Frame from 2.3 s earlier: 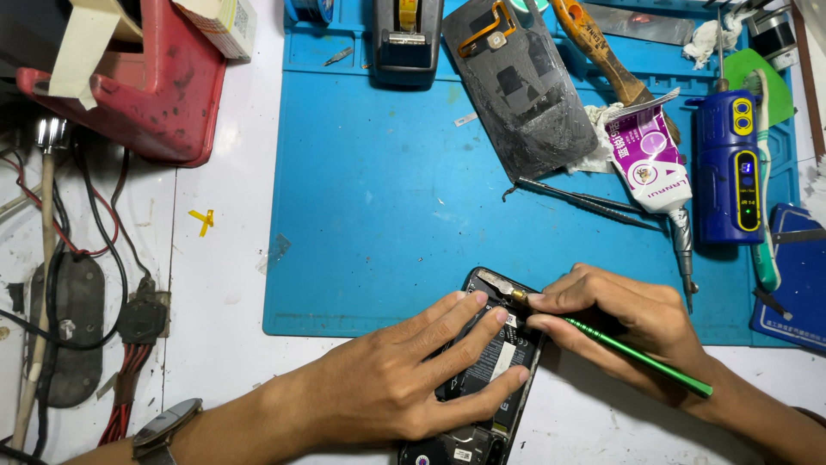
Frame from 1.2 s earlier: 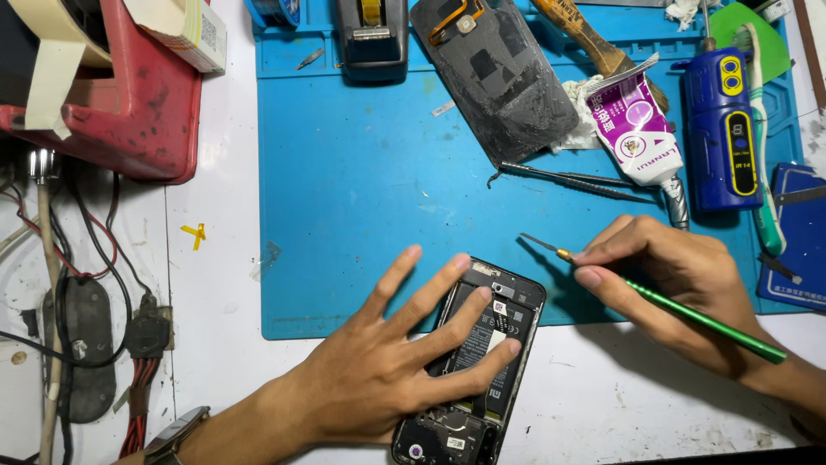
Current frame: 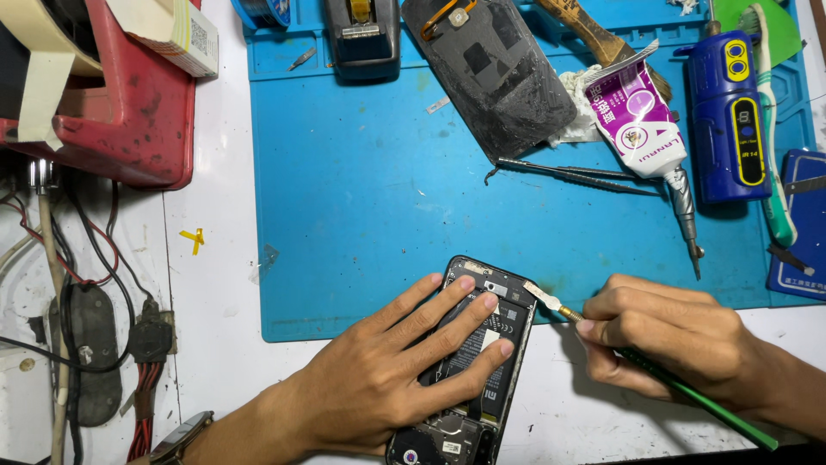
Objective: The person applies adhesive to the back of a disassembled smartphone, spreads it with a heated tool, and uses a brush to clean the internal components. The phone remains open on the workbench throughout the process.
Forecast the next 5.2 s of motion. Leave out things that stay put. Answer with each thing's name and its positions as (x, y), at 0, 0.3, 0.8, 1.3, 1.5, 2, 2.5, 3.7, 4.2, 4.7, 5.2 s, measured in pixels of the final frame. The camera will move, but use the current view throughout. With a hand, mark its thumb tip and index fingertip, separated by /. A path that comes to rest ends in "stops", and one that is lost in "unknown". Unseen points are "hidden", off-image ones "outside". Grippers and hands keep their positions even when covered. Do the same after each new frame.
green-handled blade tool: (652, 367) (651, 364) (651, 366) (648, 368) (639, 365) (638, 366) (641, 362) (607, 344) (606, 342) (597, 336) (599, 342)
left hand: (446, 394)/(505, 349) (441, 399)/(503, 348) (457, 409)/(503, 348) (452, 408)/(503, 348) (449, 414)/(503, 351) (441, 396)/(501, 350) (439, 401)/(499, 351) (451, 391)/(500, 352) (454, 395)/(502, 354) (456, 401)/(503, 354) (464, 391)/(501, 353)
right hand: (577, 340)/(604, 340) (576, 338)/(601, 336) (577, 342)/(602, 339) (575, 345)/(601, 341) (577, 345)/(586, 333) (578, 342)/(592, 335) (572, 340)/(596, 335) (546, 324)/(563, 325) (545, 318)/(566, 322) (540, 323)/(560, 320) (539, 322)/(558, 323)

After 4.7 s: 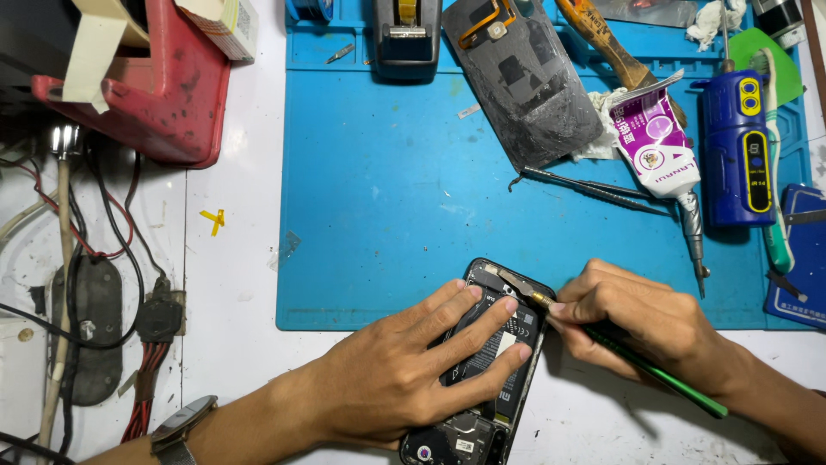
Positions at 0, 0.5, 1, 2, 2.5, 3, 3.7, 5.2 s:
opened black smartphone: (478, 369) (476, 370) (477, 370) (477, 369) (478, 369) (478, 369) (477, 369) (471, 305)
left hand: (475, 395)/(522, 353) (483, 387)/(520, 352) (476, 393)/(520, 352) (474, 386)/(521, 352) (473, 391)/(520, 351) (477, 392)/(521, 352) (479, 388)/(522, 350) (470, 347)/(508, 325)
right hand: (555, 327)/(575, 326) (554, 326)/(574, 328) (557, 328)/(574, 322) (556, 331)/(568, 323) (559, 329)/(580, 323) (557, 327)/(578, 322) (541, 332)/(560, 310) (570, 357)/(569, 340)

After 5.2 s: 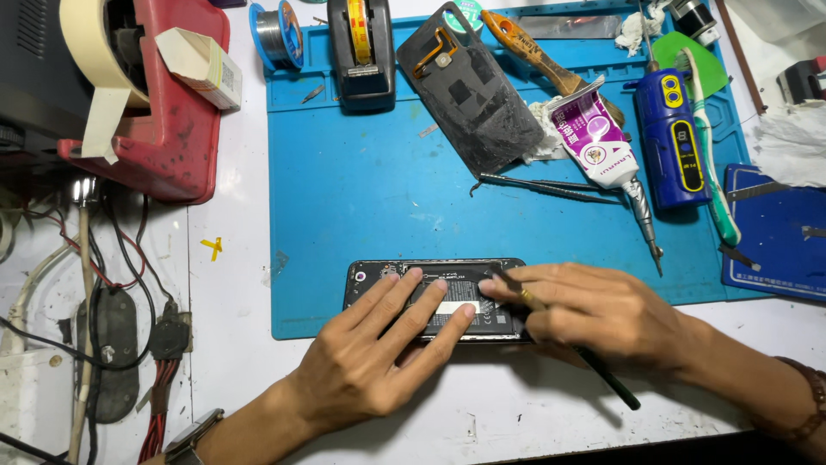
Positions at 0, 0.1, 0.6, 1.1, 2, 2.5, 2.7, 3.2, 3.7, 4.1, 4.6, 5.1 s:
opened black smartphone: (439, 301) (442, 302) (443, 315) (448, 318) (445, 317) (447, 318) (446, 317) (443, 316) (441, 315) (438, 311) (437, 313) (431, 301)
green-handled blade tool: (568, 336) (608, 307) (617, 326) (603, 353) (594, 355) (594, 351) (602, 350) (638, 306) (639, 289) (638, 299) (635, 291) (621, 319)
left hand: (436, 335)/(468, 313) (441, 340)/(467, 315) (441, 347)/(478, 323) (457, 359)/(483, 324) (449, 355)/(481, 324) (452, 357)/(481, 327) (448, 356)/(481, 327) (442, 352)/(477, 327) (434, 349)/(473, 327) (428, 342)/(470, 323) (425, 340)/(469, 325) (414, 332)/(463, 317)
right hand: (535, 340)/(535, 325) (569, 355)/(573, 311) (559, 299)/(569, 293) (554, 317)/(573, 317) (548, 326)/(566, 323) (544, 316)/(566, 322) (545, 319)/(573, 325) (573, 305)/(584, 298) (578, 295)/(592, 289) (569, 295)/(592, 291) (577, 298)/(588, 289) (565, 308)/(583, 308)

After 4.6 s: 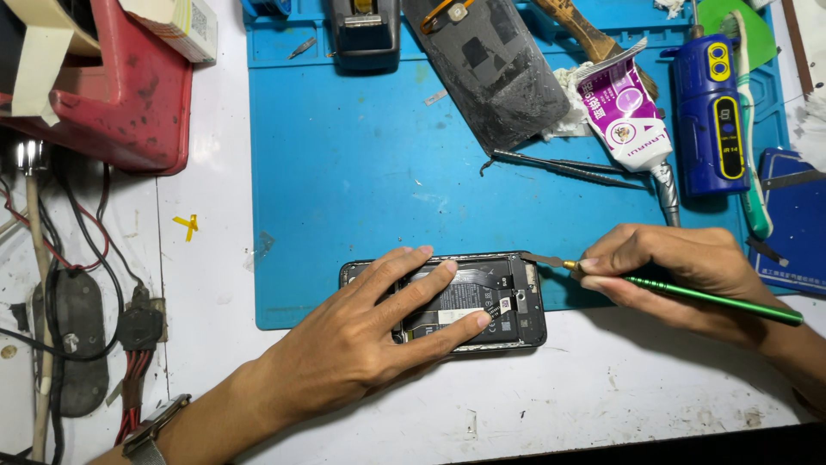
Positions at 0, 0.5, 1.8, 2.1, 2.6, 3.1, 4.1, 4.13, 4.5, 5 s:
opened black smartphone: (443, 305) (436, 292) (430, 281) (437, 290) (437, 290) (454, 311) (467, 326) (467, 326) (471, 330) (473, 329)
green-handled blade tool: (661, 287) (645, 317) (637, 321) (627, 321) (634, 332) (636, 351) (615, 347) (614, 347) (622, 358) (610, 359)
left hand: (429, 334)/(479, 320) (416, 324)/(472, 311) (399, 312)/(461, 310) (416, 323)/(467, 321) (428, 335)/(469, 321) (448, 350)/(484, 342) (456, 367)/(500, 360) stops
right hand: (595, 292)/(607, 282) (582, 302)/(601, 303) (569, 313)/(575, 304) (561, 314)/(568, 307) (564, 316)/(573, 308) (565, 328)/(591, 332) (547, 334)/(566, 331) (546, 334)/(566, 331) (556, 336)/(596, 338) (556, 337)/(567, 334)

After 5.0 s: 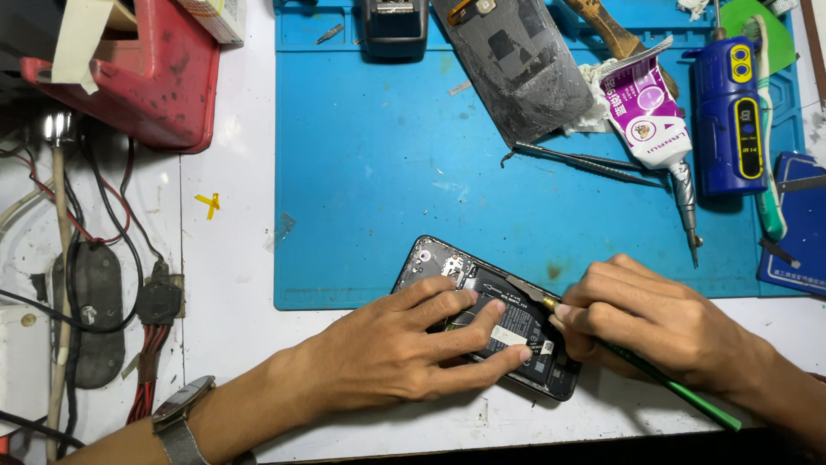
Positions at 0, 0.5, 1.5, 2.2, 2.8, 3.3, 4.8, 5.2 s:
green-handled blade tool: (625, 351) (626, 351) (619, 355) (595, 342) (588, 337) (587, 337) (575, 330) (587, 334)
right hand: (571, 328)/(582, 326) (560, 323)/(584, 328) (558, 321)/(603, 336) (543, 322)/(553, 317) (535, 319)/(545, 310) (531, 314)/(561, 318) (515, 317)/(535, 311) (521, 321)/(544, 318)

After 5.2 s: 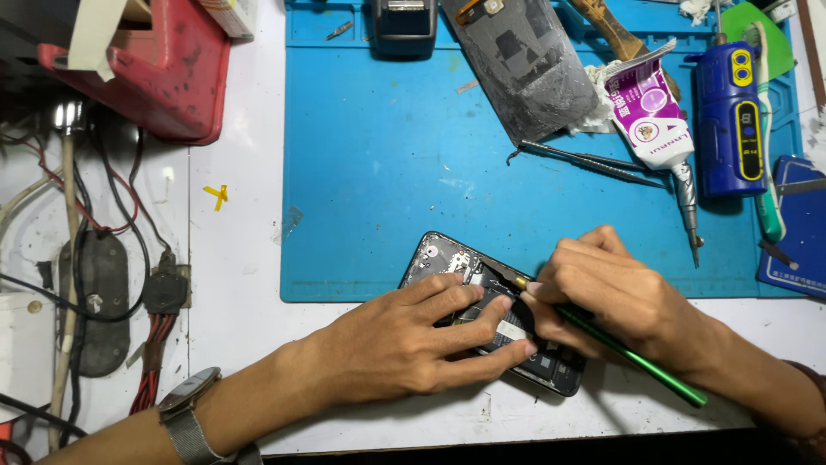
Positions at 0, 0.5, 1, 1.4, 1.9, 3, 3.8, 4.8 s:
opened black smartphone: (493, 313) (489, 312) (488, 311) (486, 311) (486, 312) (486, 314) (484, 317) (475, 365)
green-handled blade tool: (592, 327) (576, 328) (566, 318) (569, 321) (562, 315) (535, 296) (534, 289) (568, 347)
left hand: (478, 343)/(524, 346) (481, 347)/(521, 342) (483, 350)/(513, 343) (480, 346)/(501, 339) (480, 347)/(501, 339) (478, 350)/(506, 340) (484, 355)/(507, 342) (483, 389)/(502, 370)
right hand: (527, 314)/(549, 311) (537, 311)/(533, 296) (525, 309)/(517, 288) (520, 300)/(521, 292) (514, 300)/(513, 288) (492, 292)/(486, 279) (486, 283)/(485, 272) (514, 322)/(535, 319)

